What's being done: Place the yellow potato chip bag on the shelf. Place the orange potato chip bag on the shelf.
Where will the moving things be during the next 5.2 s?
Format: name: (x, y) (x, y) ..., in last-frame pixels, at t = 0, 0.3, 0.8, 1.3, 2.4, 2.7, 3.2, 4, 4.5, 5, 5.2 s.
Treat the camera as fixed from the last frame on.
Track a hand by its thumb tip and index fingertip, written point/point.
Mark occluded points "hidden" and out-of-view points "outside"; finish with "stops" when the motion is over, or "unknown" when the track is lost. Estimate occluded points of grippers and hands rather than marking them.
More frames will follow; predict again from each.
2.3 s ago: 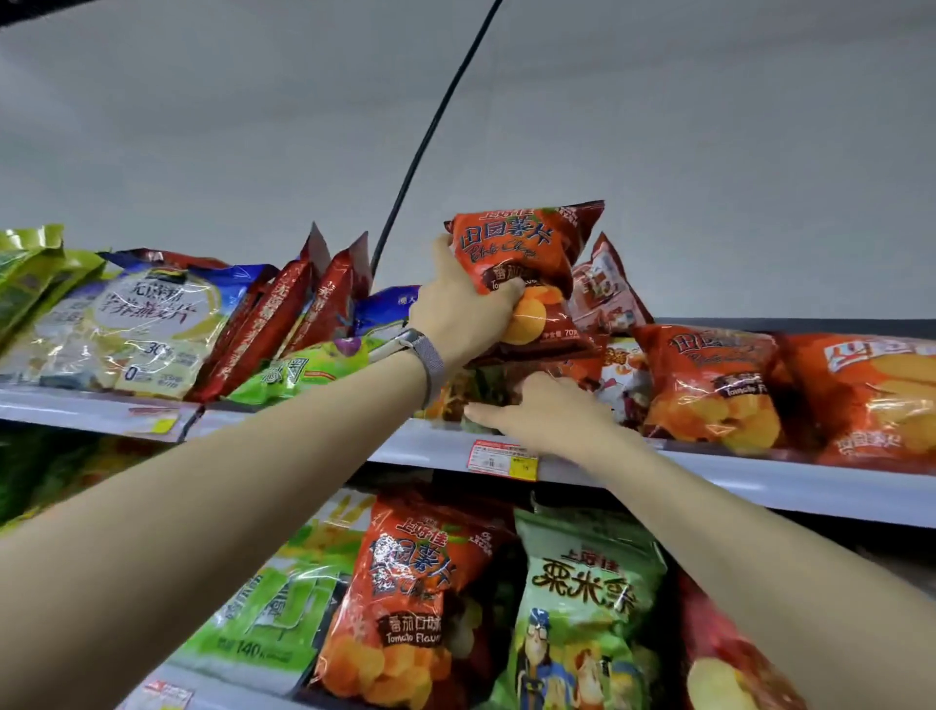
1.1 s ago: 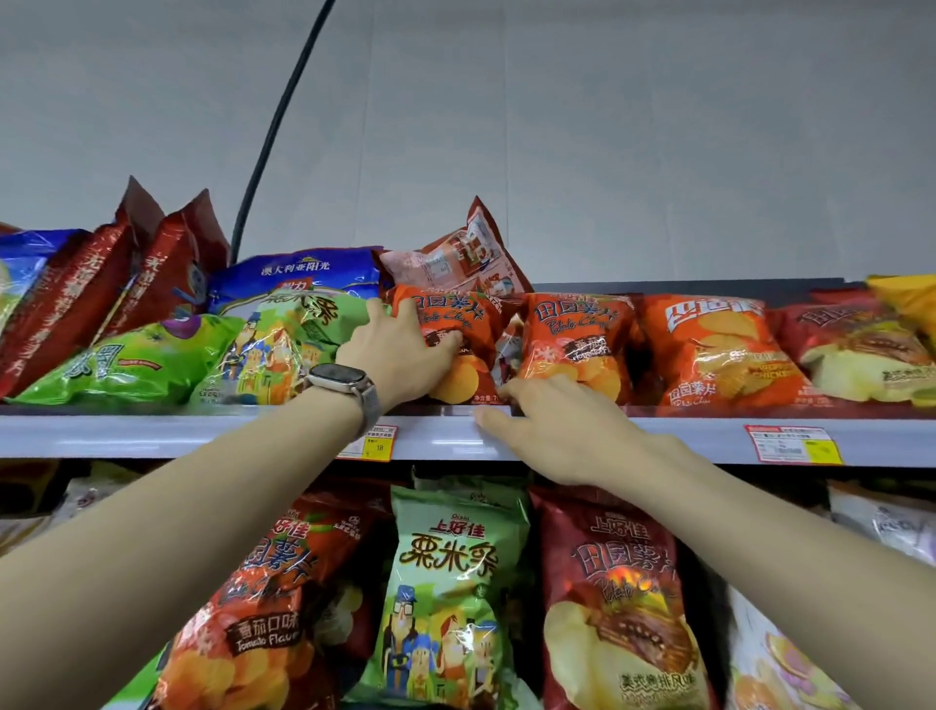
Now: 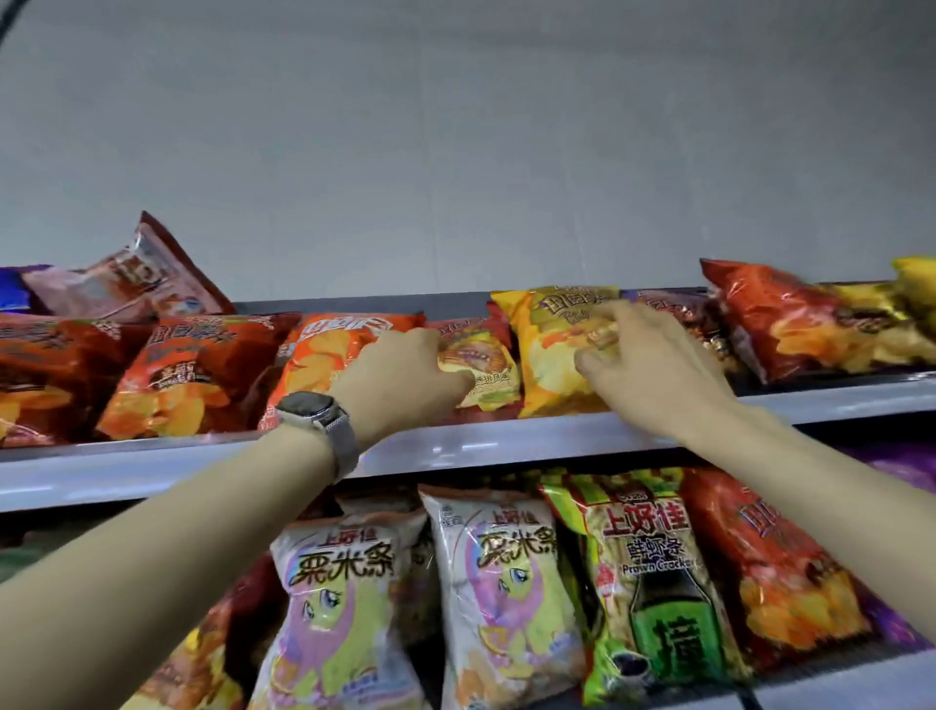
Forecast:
yellow honey butter potato chip bag: (559, 348) (565, 351) (592, 295) (659, 267) (457, 363) (449, 342) stops
red grilled rib potato chip bag: (475, 367) (473, 369) (472, 365) (482, 322) (451, 221) (537, 226) (597, 340) (574, 345) (554, 341) stops
orange tomato potato chip bag: (778, 321) (778, 321) (778, 321) (778, 321) (778, 321) (778, 321) (778, 321) (778, 321) (778, 321) (817, 321) (799, 319)
left hand: (459, 377)/(437, 381) (498, 362)/(441, 338) (521, 365)/(431, 321) (519, 314)/(444, 277) (483, 226)/(395, 157) (583, 234)/(494, 170) (622, 318)/(561, 280) (597, 379)/(569, 325) (736, 369)/(670, 371) (856, 347)/(779, 332) (852, 318)/(742, 299)
right hand: (576, 352)/(598, 312) (574, 349)/(619, 341) (592, 341)/(661, 275) (644, 308)/(732, 249) (447, 371)/(498, 332) (529, 373)/(556, 375) (648, 388)/(654, 350) (642, 391)/(636, 377) (743, 377)/(727, 347) (900, 325)/(886, 318) (879, 340)/(894, 319)

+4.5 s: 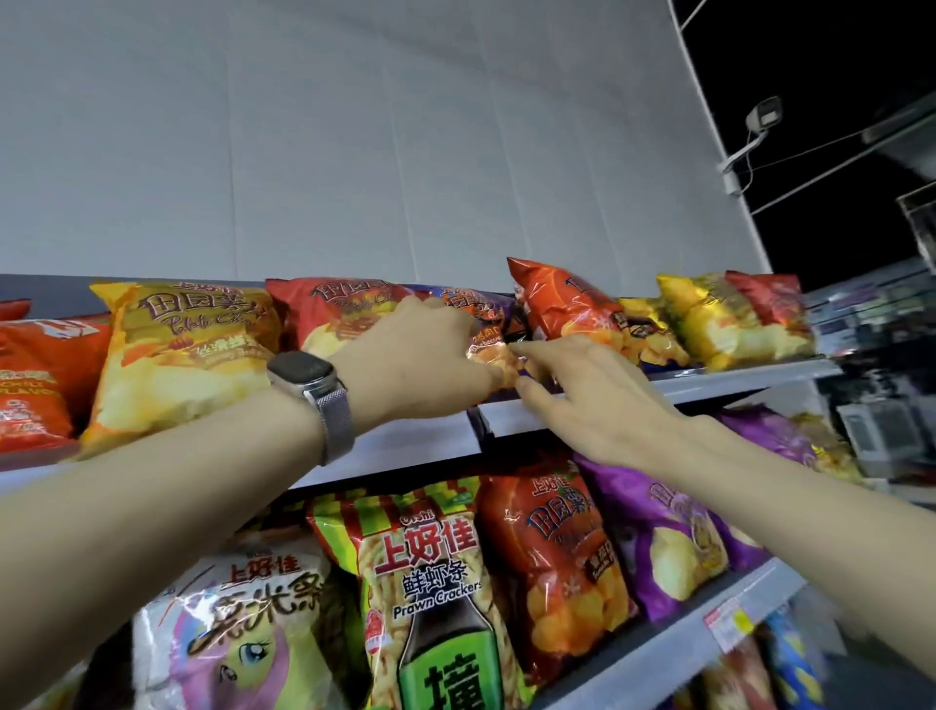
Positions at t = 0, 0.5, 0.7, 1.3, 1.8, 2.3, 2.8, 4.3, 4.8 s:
orange tomato potato chip bag: (567, 310) (600, 322) (590, 321) (585, 305) (545, 191) (625, 225) (659, 237) (640, 332) (650, 335)
dark blue barbecue potato chip bag: (648, 340) (648, 340) (647, 336) (635, 340) (611, 314) (571, 344) (571, 319) stops
left hand: (512, 366)/(454, 370) (623, 346)/(568, 333) (622, 320)/(540, 301) (620, 295)/(546, 274) (589, 188)/(501, 159) (664, 229)/(571, 182) (699, 241)/(617, 196) (649, 345)/(601, 342) unknown
right hand: (525, 375)/(515, 344) (657, 328)/(648, 322) (645, 343)/(656, 325) (639, 345)/(657, 314) (613, 333)/(648, 290) (577, 353)/(618, 311) (678, 349)/(689, 326) (680, 353)/(672, 355) (677, 354)/(674, 354)

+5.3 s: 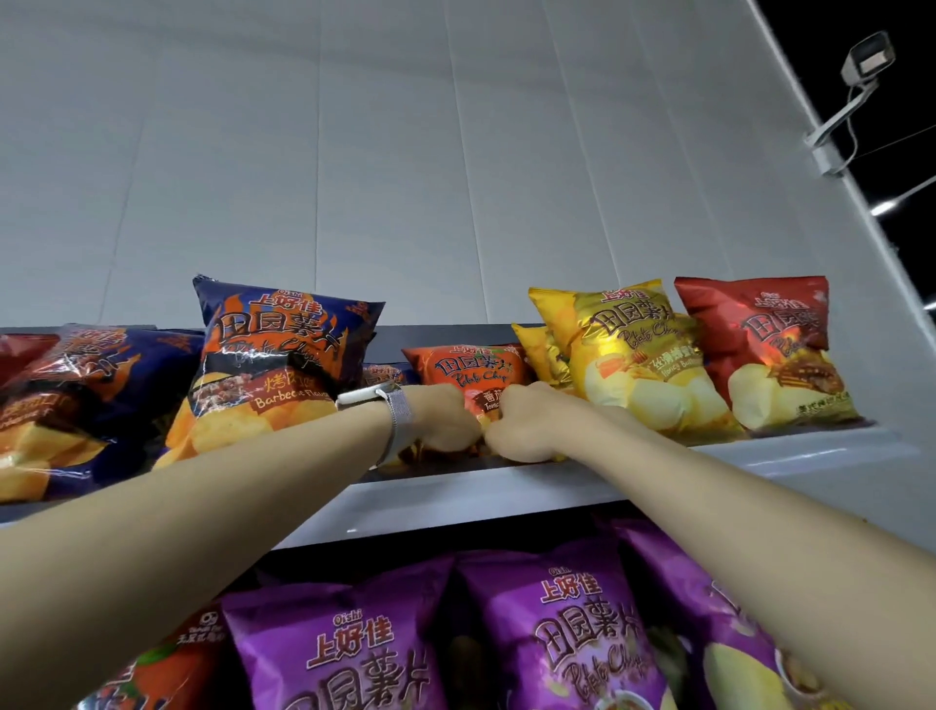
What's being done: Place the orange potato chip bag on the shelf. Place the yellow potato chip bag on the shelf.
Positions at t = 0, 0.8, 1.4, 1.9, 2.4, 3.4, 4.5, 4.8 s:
orange tomato potato chip bag: (468, 389) (526, 393) stops
yellow honey butter potato chip bag: (636, 362) (636, 362) (633, 364) (559, 228) (674, 216) (770, 353) (788, 352) (791, 350)
red grilled rib potato chip bag: (769, 353) (769, 353) (768, 352) (718, 349) (647, 378) (644, 359) (666, 356) (668, 353)
left hand: (461, 432)/(452, 433) (643, 416)/(609, 412) (724, 378)/(640, 382) (659, 235)/(563, 251) (773, 244)/(667, 229) (703, 391)/(557, 336) (678, 383)/(591, 309) (699, 396)/(642, 323)
right hand: (489, 425)/(506, 414) (784, 370)/(764, 356) (778, 394)/(807, 329) (726, 395)/(766, 319) (683, 405)/(684, 356) (829, 396)/(789, 385) (838, 382)/(848, 328) (827, 395)/(833, 343)

